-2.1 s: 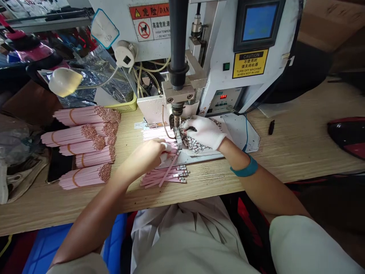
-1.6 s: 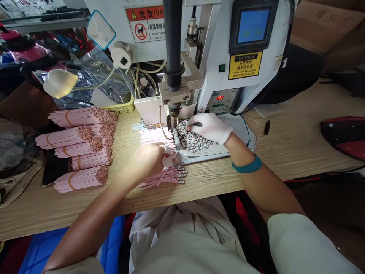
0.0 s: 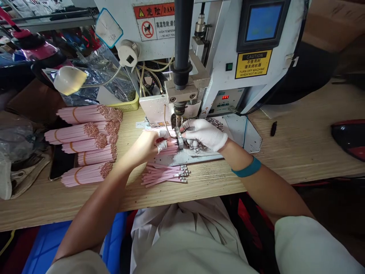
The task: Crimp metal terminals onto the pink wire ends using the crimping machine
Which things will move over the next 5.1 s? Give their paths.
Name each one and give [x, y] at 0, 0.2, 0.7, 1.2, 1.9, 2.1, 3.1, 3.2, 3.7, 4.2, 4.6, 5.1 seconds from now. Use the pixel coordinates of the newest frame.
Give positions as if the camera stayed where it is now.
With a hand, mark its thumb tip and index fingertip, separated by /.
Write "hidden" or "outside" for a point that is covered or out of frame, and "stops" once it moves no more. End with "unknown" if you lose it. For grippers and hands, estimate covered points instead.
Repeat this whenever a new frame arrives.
small metal terminal: hidden hidden hidden hidden hidden hidden hidden hidden hidden hidden [187, 126] [181, 134]
left hand: [169, 144]/[169, 146] [175, 141]/[173, 143] [171, 141]/[169, 143] [171, 141]/[169, 142] [170, 140]/[170, 142] [169, 141]/[170, 142] [174, 140]/[173, 141] [174, 139]/[172, 141] [169, 152]/[169, 152] [162, 146]/[167, 147] [173, 143]/[171, 147] [172, 139]/[167, 145]
right hand: [182, 135]/[182, 132] [182, 135]/[182, 131] [181, 135]/[183, 131] [182, 136]/[183, 131] [182, 136]/[186, 129] [182, 135]/[186, 129] [182, 136]/[185, 130] [182, 136]/[185, 130] [199, 117]/[203, 124] [192, 128]/[190, 129] [188, 128]/[187, 127] [182, 135]/[183, 131]

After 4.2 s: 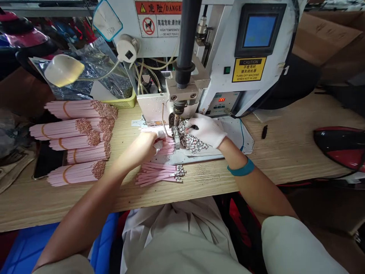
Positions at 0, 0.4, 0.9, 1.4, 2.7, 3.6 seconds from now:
small metal terminal: hidden [184, 126] [178, 133] [177, 134] hidden hidden
left hand: [159, 145]/[163, 146] [170, 142]/[167, 146] [169, 139]/[164, 144] [168, 141]/[166, 144] [169, 142]/[165, 145] [160, 141]/[163, 141]
right hand: [189, 128]/[186, 130] [185, 128]/[184, 127] [179, 135]/[180, 131] [179, 135]/[180, 132] [186, 130]/[187, 125] [186, 130]/[184, 129]

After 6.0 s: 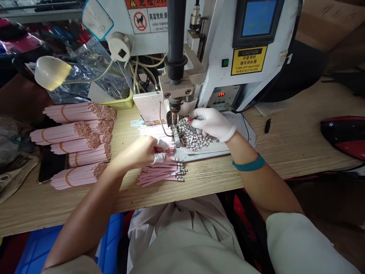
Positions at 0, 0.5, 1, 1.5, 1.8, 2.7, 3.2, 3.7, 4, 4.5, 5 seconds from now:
small metal terminal: hidden hidden hidden [185, 126] [180, 124] [177, 133] [176, 132] [177, 133] [177, 133] [177, 132] hidden
left hand: [164, 155]/[166, 154] [158, 144]/[162, 145] [163, 140]/[164, 142] [171, 139]/[167, 144] [172, 139]/[170, 142] [173, 139]/[169, 142] [169, 140]/[168, 142] [166, 140]/[166, 142] [166, 139]/[166, 141] [166, 139]/[167, 141] [161, 147]/[162, 150]
right hand: [189, 123]/[189, 123] [184, 127]/[182, 128] [192, 130]/[184, 131] [185, 129]/[187, 127] [187, 128]/[180, 124] [177, 133]/[180, 131] [178, 134]/[179, 130] [178, 134]/[180, 130] [179, 134]/[180, 130] [180, 132]/[182, 128] [195, 132]/[193, 133]

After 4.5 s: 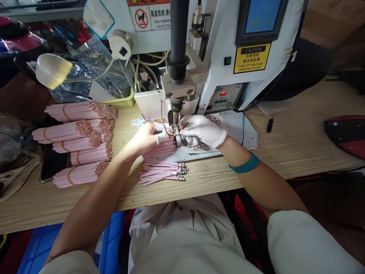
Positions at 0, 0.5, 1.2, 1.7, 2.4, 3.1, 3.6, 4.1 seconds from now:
pink wire: hidden hidden [167, 136] [168, 135] [170, 134] [170, 134] [164, 159] hidden
small metal terminal: hidden hidden [186, 127] [178, 131] [177, 131] [177, 132] hidden hidden
left hand: [167, 138]/[168, 140] [162, 146]/[163, 149] [164, 140]/[165, 141] [172, 140]/[163, 143] [166, 139]/[166, 141] [167, 138]/[165, 140] [159, 160]/[167, 157] [159, 153]/[166, 152]
right hand: [182, 131]/[184, 127] [196, 131]/[195, 132] [188, 130]/[188, 128] [180, 132]/[180, 128] [178, 132]/[181, 129] [178, 132]/[181, 128] [190, 133]/[186, 133] [191, 130]/[187, 130]

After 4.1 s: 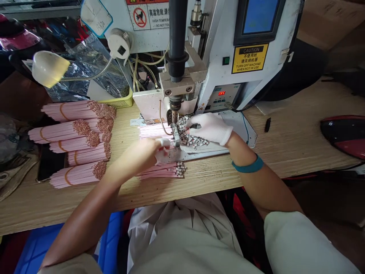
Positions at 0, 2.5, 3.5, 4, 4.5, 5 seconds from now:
left hand: [157, 152]/[165, 151] [150, 144]/[158, 144] unknown
right hand: [189, 130]/[185, 130] [206, 140]/[206, 138] unknown

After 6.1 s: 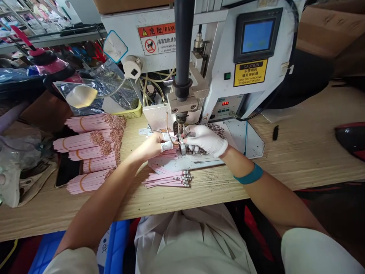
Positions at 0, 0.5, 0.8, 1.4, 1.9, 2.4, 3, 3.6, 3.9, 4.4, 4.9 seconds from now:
small metal terminal: hidden hidden hidden hidden hidden [188, 137] [181, 141] stops
left hand: [175, 148]/[167, 150] [174, 147]/[168, 149] [175, 147]/[170, 149] [161, 153]/[166, 154] [168, 150]/[168, 155] [175, 147]/[172, 152] [177, 148]/[173, 150] [173, 149]/[171, 150] [172, 148]/[171, 149] stops
right hand: [183, 141]/[182, 137] [183, 141]/[185, 136] [183, 141]/[187, 135] [197, 142]/[196, 143] [191, 145]/[189, 147] [188, 140]/[190, 139] [184, 142]/[184, 140] [184, 142]/[184, 139] [184, 142]/[184, 138] stops

